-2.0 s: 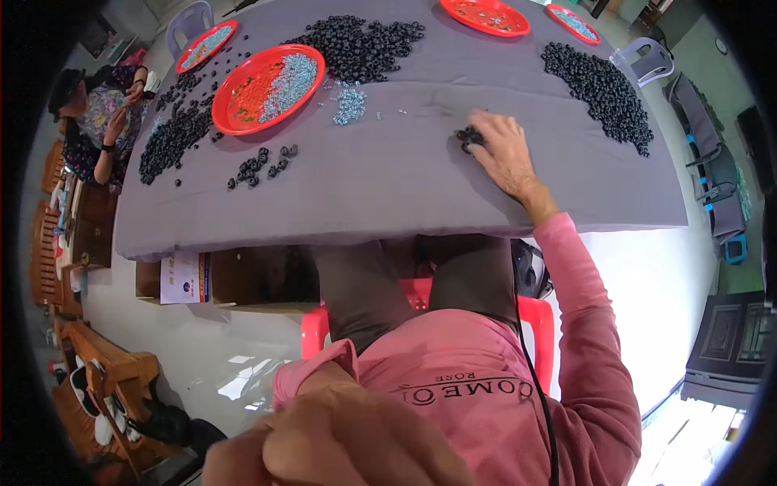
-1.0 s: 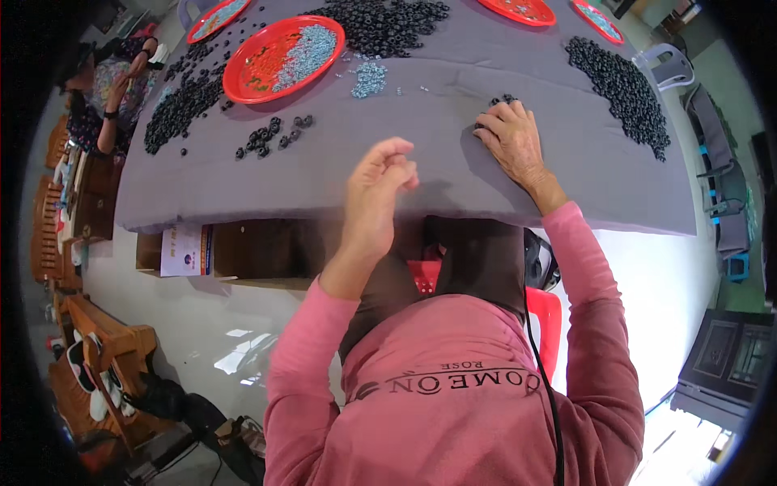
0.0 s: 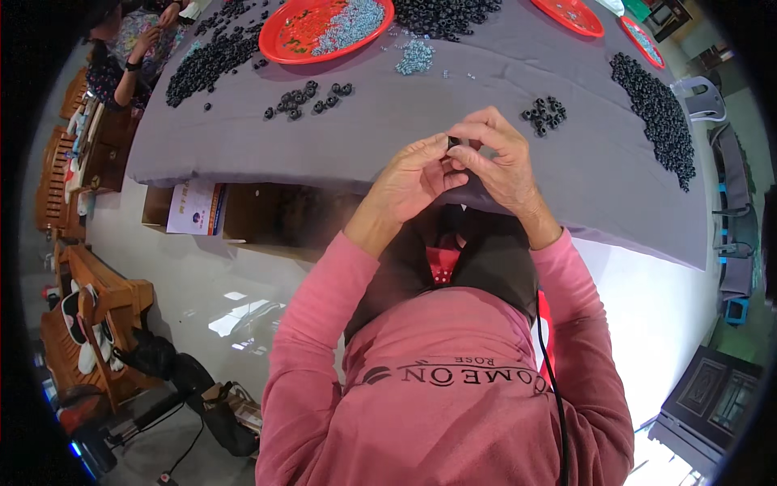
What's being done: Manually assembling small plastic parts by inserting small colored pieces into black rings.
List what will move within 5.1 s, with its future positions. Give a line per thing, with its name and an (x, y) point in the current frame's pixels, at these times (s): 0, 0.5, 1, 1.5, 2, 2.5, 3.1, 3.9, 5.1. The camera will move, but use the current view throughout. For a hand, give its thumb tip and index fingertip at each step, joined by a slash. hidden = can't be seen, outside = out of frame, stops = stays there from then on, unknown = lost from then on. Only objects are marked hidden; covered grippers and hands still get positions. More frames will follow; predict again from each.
black plastic ring: (453, 142) (448, 145) (433, 100) (436, 96) (439, 97) (435, 94) (431, 92) (427, 107) (436, 109)
small light blue plastic piece: (471, 77) (471, 77) (473, 80) (450, 86) (439, 93) hidden hidden hidden (438, 110)
left hand: (443, 138)/(461, 136) (439, 141)/(448, 133) (426, 99)/(433, 93) (428, 95)/(436, 89) (432, 97)/(435, 91) (421, 95)/(425, 87) (423, 94)/(428, 86) (420, 107)/(432, 101) (426, 109)/(436, 105)
right hand: (458, 150)/(454, 132) (452, 151)/(444, 129) (479, 79)/(486, 70) (462, 88)/(462, 86) (448, 94)/(447, 90) (428, 91)/(432, 90) (435, 96)/(432, 85) (475, 132)/(476, 127) (555, 110)/(552, 106)

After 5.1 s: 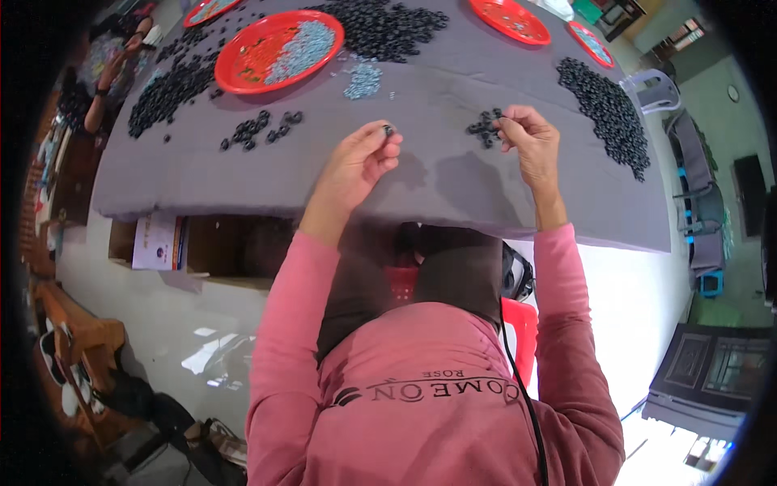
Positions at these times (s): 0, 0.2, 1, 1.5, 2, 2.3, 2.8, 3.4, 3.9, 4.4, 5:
black plastic ring: hidden (455, 115) (415, 119) (420, 116) (406, 118) (401, 122) (398, 123) (394, 121) (392, 120) stops
right hand: (504, 120)/(501, 117) (460, 120)/(460, 112) (422, 121)/(420, 115) (424, 120)/(421, 116) (414, 122)/(408, 115) (411, 121)/(404, 113) (405, 122)/(397, 114) (401, 121)/(389, 109) (405, 124)/(388, 104) (403, 115)/(387, 103) (395, 118)/(389, 110)

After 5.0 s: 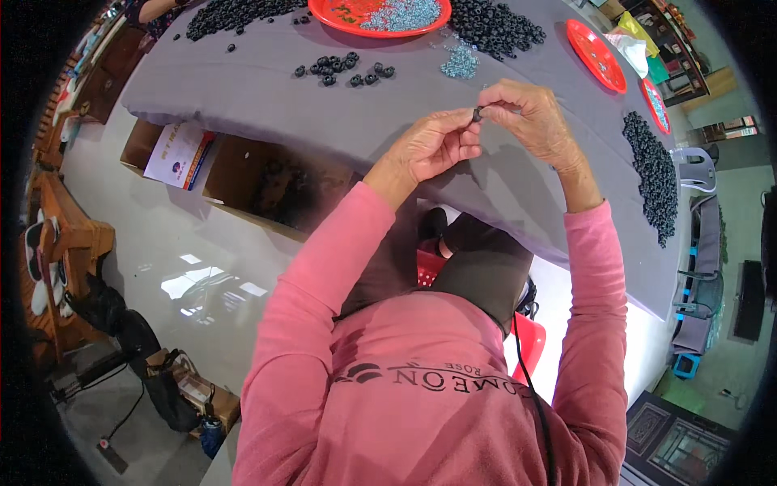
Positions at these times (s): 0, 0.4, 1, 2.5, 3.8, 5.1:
black plastic ring: hidden hidden hidden hidden (554, 165) (467, 108)
left hand: (465, 109)/(475, 117) (466, 109)/(476, 115) (469, 106)/(477, 106) (477, 119)/(482, 115) (477, 140)/(485, 125) (459, 108)/(470, 103)
right hand: (489, 110)/(486, 101) (486, 110)/(488, 103) (517, 96)/(501, 106) (483, 111)/(484, 122) (551, 168)/(559, 166) (500, 99)/(497, 101)

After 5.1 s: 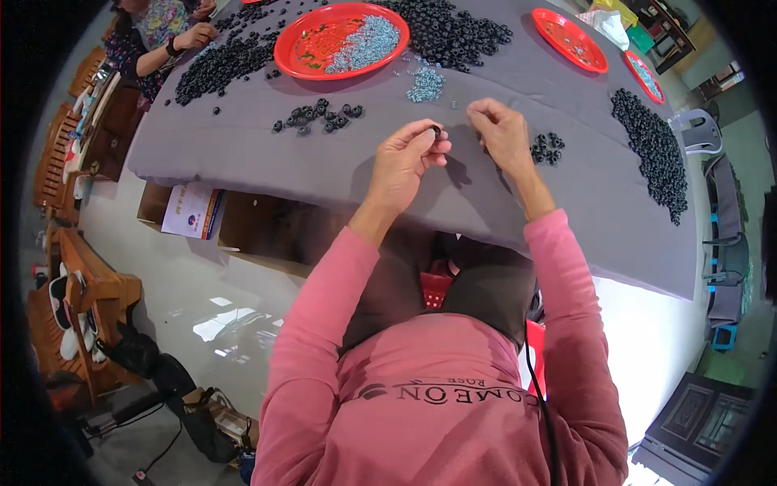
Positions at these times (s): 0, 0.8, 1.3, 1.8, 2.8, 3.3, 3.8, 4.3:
black plastic ring: (436, 130) (431, 128) (425, 132) (418, 127) (429, 128) (440, 130) stops
black plastic ring: hidden hidden hidden hidden (567, 141) (481, 117) (452, 119) (449, 123)
small light blue plastic piece: hidden (445, 113) (432, 119) (419, 126) (430, 127) (441, 129) hidden hidden
left hand: (427, 133)/(438, 125) (423, 128)/(430, 122) (417, 132)/(423, 122) (407, 128)/(414, 118) (421, 129)/(429, 123) (432, 131)/(439, 124) stops
right hand: (472, 112)/(469, 114) (453, 116)/(450, 111) (437, 127)/(430, 117) (448, 149)/(440, 132) (569, 145)/(569, 141) (489, 119)/(487, 111) (459, 120)/(456, 115) (456, 125)/(456, 118)

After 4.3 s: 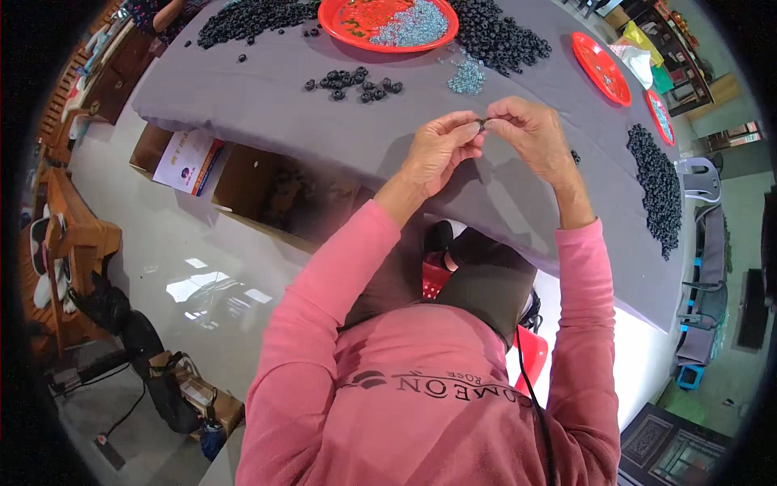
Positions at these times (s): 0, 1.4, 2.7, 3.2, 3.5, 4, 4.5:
black plastic ring: (481, 125) (473, 117) (482, 132) (403, 80) hidden hidden hidden
left hand: (473, 125)/(477, 118) (466, 118)/(469, 111) (480, 138)/(485, 126) (404, 90)/(403, 82) (359, 73)/(360, 65) (403, 91)/(406, 79) (493, 164)/(497, 155)
right hand: (495, 123)/(496, 117) (510, 107)/(490, 126) (488, 131)/(495, 140) (507, 149)/(492, 152) (522, 190)/(516, 191) (577, 185)/(580, 175) (565, 182)/(567, 176)

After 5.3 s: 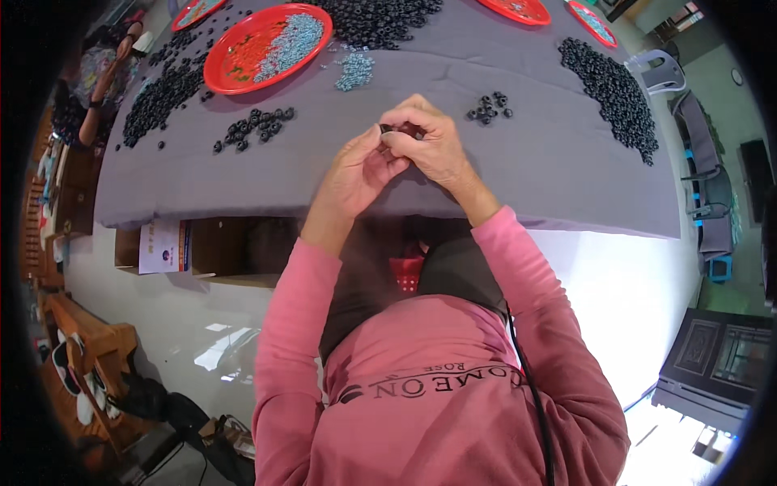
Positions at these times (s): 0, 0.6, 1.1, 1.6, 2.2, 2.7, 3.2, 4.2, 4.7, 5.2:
black plastic ring: (386, 129) (389, 133) (353, 120) (356, 118) (363, 110) (365, 110) (365, 110) (355, 112) stops
small light blue plastic piece: hidden hidden hidden (378, 72) (401, 86) hidden hidden (356, 110) stops
left hand: (372, 124)/(393, 124) (380, 134)/(390, 124) (347, 122)/(354, 109) (349, 119)/(356, 110) (356, 111)/(359, 101) (357, 113)/(357, 103) (356, 113)/(356, 104) (349, 117)/(351, 106) (343, 119)/(345, 108) (350, 117)/(353, 107)
right hand: (391, 135)/(385, 123) (501, 114)/(497, 112) (395, 76)/(394, 71) (384, 70)/(382, 69) (406, 89)/(402, 84) (368, 111)/(360, 102) (369, 111)/(361, 102) (490, 63)/(484, 64) (515, 118)/(512, 114) (504, 114)/(499, 108)

